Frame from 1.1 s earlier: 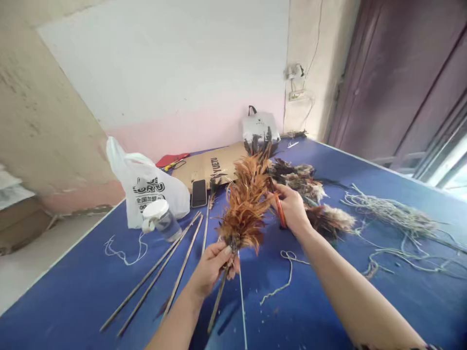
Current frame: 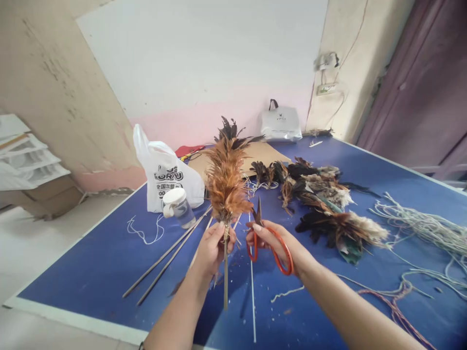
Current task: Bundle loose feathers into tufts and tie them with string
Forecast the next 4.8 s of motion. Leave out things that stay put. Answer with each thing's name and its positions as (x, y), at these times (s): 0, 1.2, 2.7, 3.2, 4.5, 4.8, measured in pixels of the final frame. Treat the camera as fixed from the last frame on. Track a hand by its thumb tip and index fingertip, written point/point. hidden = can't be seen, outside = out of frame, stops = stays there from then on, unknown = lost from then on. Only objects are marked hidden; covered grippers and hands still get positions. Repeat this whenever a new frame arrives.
brown feather duster on a stick: (228, 187) (254, 208) (256, 212) (264, 214) (262, 212) (262, 201)
red-handled scissors: (264, 239) (285, 256) (288, 252) (308, 238) (336, 224) (330, 230)
left hand: (224, 224)/(234, 233) (244, 247)/(249, 261) (237, 249)/(238, 273) (240, 254)/(241, 267) (243, 257)/(240, 260) (245, 253)/(241, 244)
right hand: (257, 226)/(250, 232) (275, 240)/(272, 249) (278, 238)/(272, 245) (297, 221)/(288, 222) (324, 210)/(320, 207) (315, 217)/(317, 208)

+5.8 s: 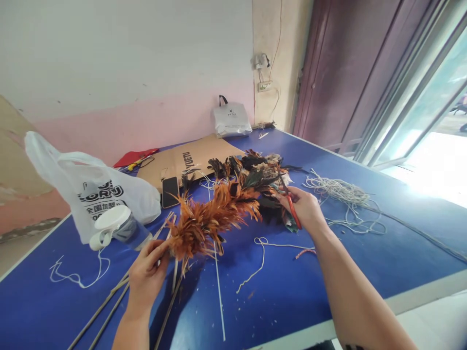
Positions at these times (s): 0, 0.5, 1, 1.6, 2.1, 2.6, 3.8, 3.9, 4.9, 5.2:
brown feather duster on a stick: (215, 214) (211, 213) (205, 208) (215, 211) (212, 198) (191, 183) (199, 183) (199, 183) (210, 188) (207, 186)
red-handled scissors: (290, 204) (285, 213) (281, 217) (266, 217) (256, 249) (241, 243) (237, 235) (236, 234) (236, 234) (231, 244)
left hand: (169, 252)/(173, 242) (169, 252)/(171, 238) (168, 250)/(168, 235) (178, 250)/(183, 235) (183, 245)/(187, 245) (188, 239)/(190, 240) (199, 239)/(203, 241) (199, 239)/(204, 241) (201, 240)/(206, 241) (198, 241)/(205, 245)
right hand: (279, 197)/(280, 191) (276, 206)/(273, 198) (267, 217)/(261, 206) (256, 213)/(256, 201) (243, 259)/(234, 248) (224, 244)/(224, 231) (220, 230)/(222, 225) (220, 229)/(220, 224) (223, 223)/(222, 220) (217, 237)/(213, 233)

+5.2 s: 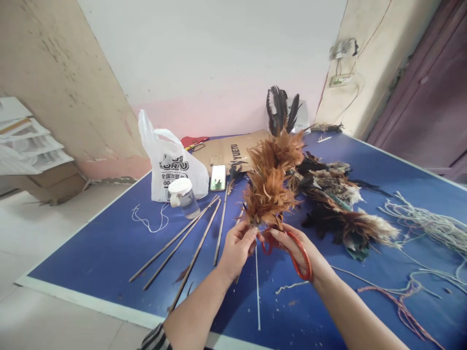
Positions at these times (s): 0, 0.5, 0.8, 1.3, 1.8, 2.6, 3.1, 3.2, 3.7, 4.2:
brown feather duster on a stick: (272, 179) (274, 181) (281, 182) (286, 183) (283, 183) (265, 182) (267, 182) (264, 182) (259, 182) (260, 183)
red-handled scissors: (286, 243) (289, 245) (294, 243) (303, 240) (305, 236) (292, 249) (298, 247) (300, 243) (301, 258) (301, 246)
left hand: (256, 228)/(259, 235) (258, 228)/(260, 235) (260, 231)/(263, 237) (261, 231)/(266, 234) (258, 230)/(264, 241) (249, 223)/(258, 239) stops
right hand: (273, 232)/(265, 226) (274, 233)/(265, 227) (281, 227)/(275, 220) (287, 221)/(285, 223) (299, 215)/(291, 213) (274, 247)/(273, 245) (276, 243)/(275, 235) (280, 231)/(278, 224) (288, 259)/(282, 248) (285, 238)/(285, 230)

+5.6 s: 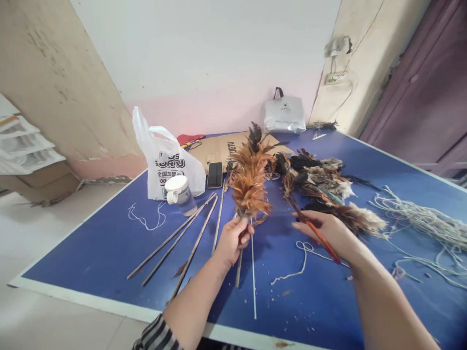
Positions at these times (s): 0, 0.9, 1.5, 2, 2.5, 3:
brown feather duster on a stick: (250, 182) (268, 184) (246, 178) (263, 181) (269, 186) (251, 177)
red-handled scissors: hidden (312, 223) (293, 246) (311, 224) (293, 229) (285, 247)
left hand: (248, 220)/(251, 226) (257, 227)/(255, 241) (244, 216)/(254, 225) (253, 222)/(258, 235) (256, 226)/(261, 238) (247, 221)/(250, 227)

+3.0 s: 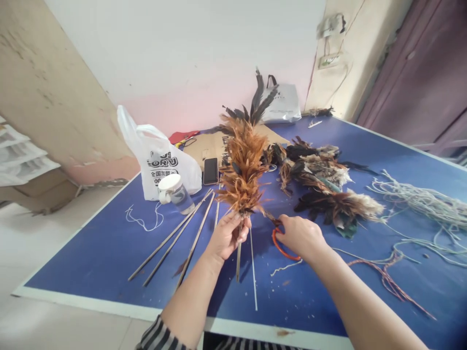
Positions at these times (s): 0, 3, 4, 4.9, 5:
brown feather duster on a stick: (243, 170) (218, 150) (232, 149) (229, 153) (229, 153)
left hand: (241, 216)/(245, 222) (221, 176)/(214, 171) (232, 168)/(227, 163) (219, 173)/(218, 175) (221, 171)/(219, 175)
right hand: (281, 231)/(282, 227) (277, 212)/(275, 213) (272, 218)/(270, 221) stops

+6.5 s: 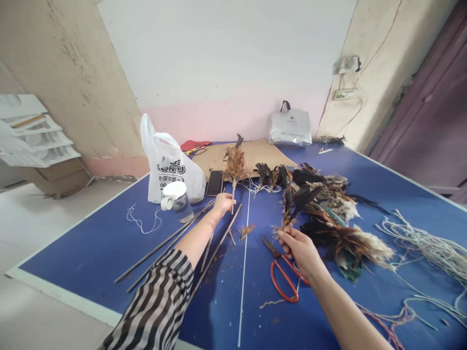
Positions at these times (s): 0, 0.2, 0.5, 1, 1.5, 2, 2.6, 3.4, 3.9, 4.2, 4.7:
brown feather duster on a stick: (234, 165) (232, 164) (230, 173) (235, 173) stops
red-handled scissors: (284, 272) (284, 272) (284, 272) (284, 272) (284, 272) (284, 272) (284, 272) (280, 274) (318, 252) outside outside
dark feather tuft: (292, 206) (288, 205) (289, 206) (291, 204) (283, 202) (284, 201) (272, 199) (267, 213) stops
small brown feather: (246, 230) (246, 230) (246, 230) (246, 230) (246, 230) (247, 230) (245, 230) (229, 204) (248, 220) (250, 222) (249, 226)
left hand: (237, 202)/(236, 200) (230, 208)/(229, 204) (230, 211)/(229, 208) (231, 210)/(229, 205) (228, 220)/(228, 213) (236, 239)/(239, 237) (238, 241)/(237, 237) (231, 225)/(229, 226) (245, 241)/(243, 237) (248, 245)/(249, 241) (250, 248)/(250, 245)
right hand: (278, 232)/(282, 237) (275, 233)/(280, 238) (280, 232)/(285, 238) (282, 231)/(287, 238) (285, 233)/(288, 241) (283, 235)/(285, 239) (287, 233)/(288, 228) (284, 264)/(279, 254) (317, 234)/(316, 225) outside outside

